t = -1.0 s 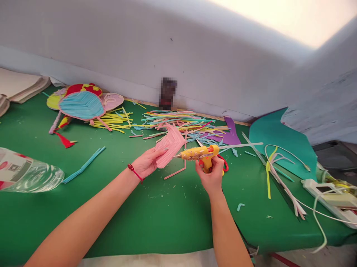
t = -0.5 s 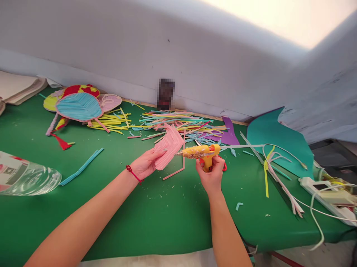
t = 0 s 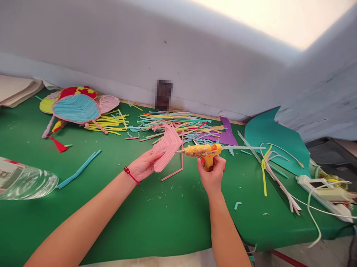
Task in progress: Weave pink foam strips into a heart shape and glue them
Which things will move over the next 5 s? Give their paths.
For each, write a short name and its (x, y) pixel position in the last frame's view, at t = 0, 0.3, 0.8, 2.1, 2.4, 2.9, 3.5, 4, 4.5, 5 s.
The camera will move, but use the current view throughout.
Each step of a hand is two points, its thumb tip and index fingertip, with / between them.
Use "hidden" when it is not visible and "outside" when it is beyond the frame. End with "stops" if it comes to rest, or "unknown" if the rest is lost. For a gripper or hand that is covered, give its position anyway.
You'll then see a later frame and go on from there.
pink woven foam heart piece: (167, 147) (167, 148) (169, 148) (172, 151) (173, 151) (174, 154) (175, 156) (177, 158) (177, 158) (178, 161)
yellow hot glue gun: (205, 153) (206, 153) (210, 152) (212, 149) (213, 149) (214, 148) (214, 147) (216, 147) (216, 147) (225, 147)
left hand: (166, 152)/(169, 145) (167, 154)/(169, 148) (168, 156)/(170, 150) (171, 158)/(174, 152) (170, 159)/(175, 152) (173, 162)/(179, 154) (173, 164)/(178, 156) (174, 167)/(178, 160) (174, 167)/(179, 159) (174, 169)/(179, 162)
right hand: (197, 161)/(210, 158) (198, 161)/(211, 157) (202, 160)/(215, 157) (204, 157)/(216, 156) (205, 157)/(216, 156) (206, 156)/(217, 156) (207, 156)/(218, 155) (209, 155)/(219, 155) (209, 155)/(219, 154) (215, 153)/(226, 155)

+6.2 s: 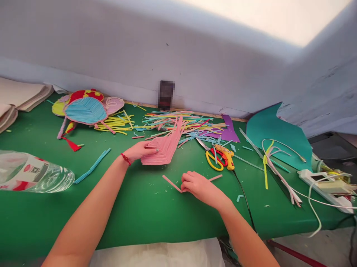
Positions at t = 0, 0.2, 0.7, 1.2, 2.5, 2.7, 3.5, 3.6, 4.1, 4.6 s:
pink woven foam heart piece: (164, 148) (169, 156) (172, 161) stops
bent pink foam strip: (182, 191) (180, 193) (180, 184) (180, 189) (178, 170) stops
left hand: (161, 152)/(161, 150) (166, 159)/(165, 156) (162, 161)/(166, 159) (154, 166)/(160, 166) (157, 176)/(160, 174) (157, 176)/(160, 174) (159, 173)/(160, 174) stops
right hand: (183, 187)/(183, 191) (180, 189)/(182, 193) (193, 181)/(186, 181) (193, 184)/(186, 187) (190, 166)/(183, 168) (191, 165)/(183, 168) (190, 163)/(183, 165) (189, 163)/(183, 165) (187, 163)/(181, 165) (186, 162)/(182, 162)

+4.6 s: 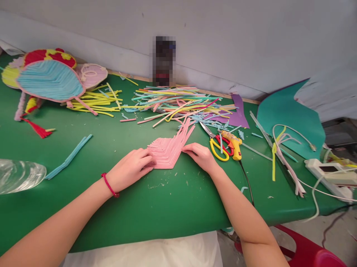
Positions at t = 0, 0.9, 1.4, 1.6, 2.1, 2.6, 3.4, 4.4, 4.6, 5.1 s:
left hand: (153, 165)/(154, 166) (144, 165)/(144, 165) (143, 164)/(143, 165) (142, 163)/(143, 165) (141, 163)/(142, 165) (139, 162)/(138, 167) (141, 161)/(140, 167) (152, 147)/(149, 145) (156, 149)/(153, 146) (160, 136)/(161, 133)
right hand: (186, 152)/(182, 152) (171, 167)/(168, 167) (163, 175)/(159, 172) (163, 175)/(161, 173) (160, 181)/(154, 171) (160, 180)/(154, 172) (161, 180)/(155, 173) (198, 140)/(198, 144) (201, 140)/(201, 145) (207, 146)/(208, 150)

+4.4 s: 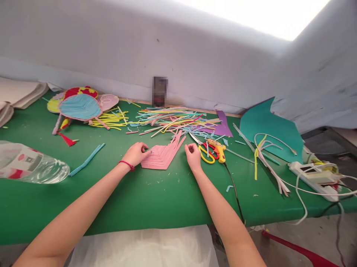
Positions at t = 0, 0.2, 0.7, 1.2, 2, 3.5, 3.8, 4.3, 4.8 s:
pink woven foam heart piece: (162, 156) (162, 156) (163, 151) (164, 147) (162, 148) stops
left hand: (150, 152)/(148, 151) (153, 153)/(151, 152) (157, 143)/(157, 141) (171, 156)/(170, 156) stops
right hand: (186, 145)/(187, 149) (188, 145)/(190, 150) (191, 149)/(193, 152) (187, 147)/(183, 144) (178, 150)/(176, 149) (176, 154)/(174, 154) (178, 159)/(174, 157) stops

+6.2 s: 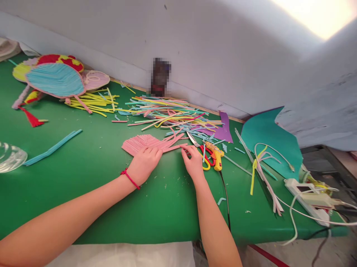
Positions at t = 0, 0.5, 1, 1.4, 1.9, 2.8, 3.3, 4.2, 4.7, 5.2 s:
pink woven foam heart piece: (148, 144) (142, 145) (142, 145) (142, 144) (142, 144) (139, 144) (140, 144) (144, 150) stops
left hand: (154, 156)/(161, 155) (146, 160)/(151, 159) (149, 156)/(149, 158) (149, 157)/(150, 157) (148, 158)/(149, 155) (163, 153)/(163, 147) (161, 145)/(161, 156) (139, 129)/(144, 126) (147, 144)/(149, 146) (148, 146)/(149, 149)
right hand: (183, 150)/(179, 146) (185, 150)/(180, 146) (164, 155)/(161, 151) (163, 155)/(161, 152) (168, 151)/(166, 144) (149, 168)/(147, 155) (147, 171)/(144, 160) (180, 148)/(178, 143) (158, 164)/(152, 160) (155, 167)/(149, 162)

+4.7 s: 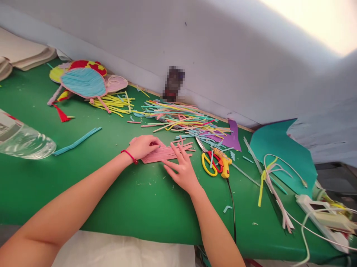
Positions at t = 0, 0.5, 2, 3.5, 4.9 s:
long pink foam strip: hidden hidden hidden (156, 121) (157, 172)
left hand: (159, 145)/(160, 147) (159, 147)/(160, 149) (158, 121)/(156, 122) (146, 132)/(144, 138) (133, 164)/(127, 170)
right hand: (168, 165)/(162, 160) (165, 168)/(160, 162) (175, 137)/(171, 132) (167, 111)/(166, 112) (181, 170)/(179, 167)

